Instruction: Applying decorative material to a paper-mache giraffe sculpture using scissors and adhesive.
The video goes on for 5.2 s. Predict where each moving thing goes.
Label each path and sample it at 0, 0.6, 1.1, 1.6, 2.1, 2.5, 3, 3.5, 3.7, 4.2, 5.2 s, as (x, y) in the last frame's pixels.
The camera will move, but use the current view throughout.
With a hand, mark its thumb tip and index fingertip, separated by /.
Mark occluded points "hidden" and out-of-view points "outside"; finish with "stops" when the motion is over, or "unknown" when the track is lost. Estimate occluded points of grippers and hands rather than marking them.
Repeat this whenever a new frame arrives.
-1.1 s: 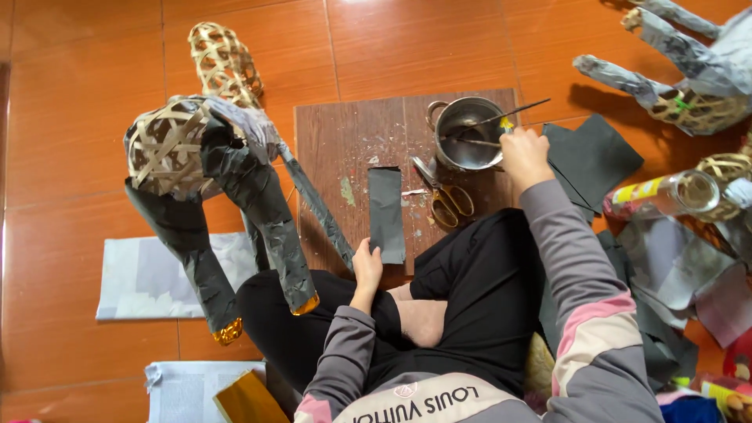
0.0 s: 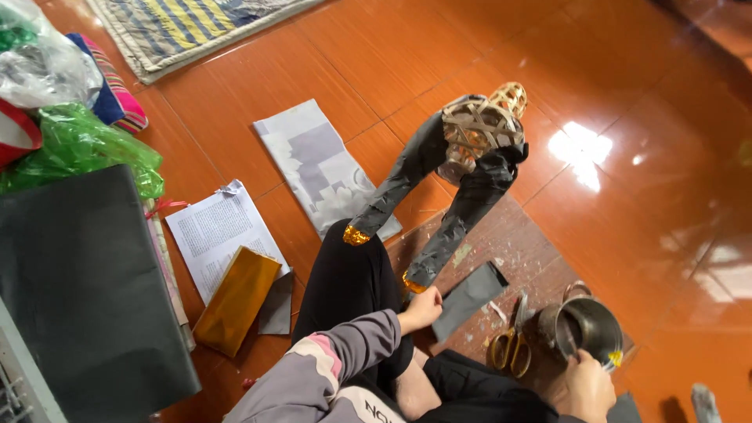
pair of wooden glue sticks: (572, 343) (568, 352) (551, 345) (492, 300) (492, 301) (487, 309) (466, 344) (463, 360) (490, 366) (493, 292) (572, 331)
dark gray paper strip: (466, 301) (471, 309) (479, 309) (471, 307) (469, 305) (466, 307) (470, 297) (466, 292) (460, 294) (456, 295) (463, 298)
left hand: (438, 306)/(441, 303) (461, 314)/(453, 313) (475, 321)/(459, 312) (460, 330)/(459, 321) (456, 329)/(457, 321) (456, 330)/(455, 321) (458, 315)/(455, 316) (448, 303)/(449, 309) (441, 305)/(441, 309) (445, 311)/(437, 311) (450, 312)/(441, 311)
right hand: (573, 357)/(576, 354) (549, 374)/(549, 361) (531, 369)/(533, 359) (496, 339)/(506, 317) (486, 338)/(498, 321) (481, 346)/(496, 326) (466, 387)/(474, 368) (462, 416)/(471, 389) (482, 411)/(491, 383) (480, 332)/(488, 311) (564, 354)/(570, 340)

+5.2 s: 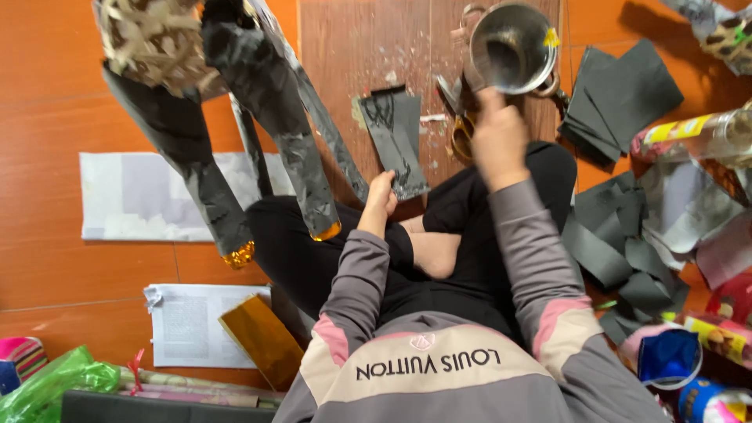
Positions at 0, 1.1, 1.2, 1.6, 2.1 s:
pair of wooden glue sticks: (479, 82) (516, 89) stops
left hand: (394, 169)/(391, 173) (392, 189)/(392, 177) (403, 199)/(406, 184) (400, 197)/(401, 193) (399, 197)/(400, 189)
right hand: (488, 115)/(481, 99) (422, 192)/(428, 196) (421, 192)/(427, 198) (421, 200)/(419, 180) (416, 191)/(418, 180)

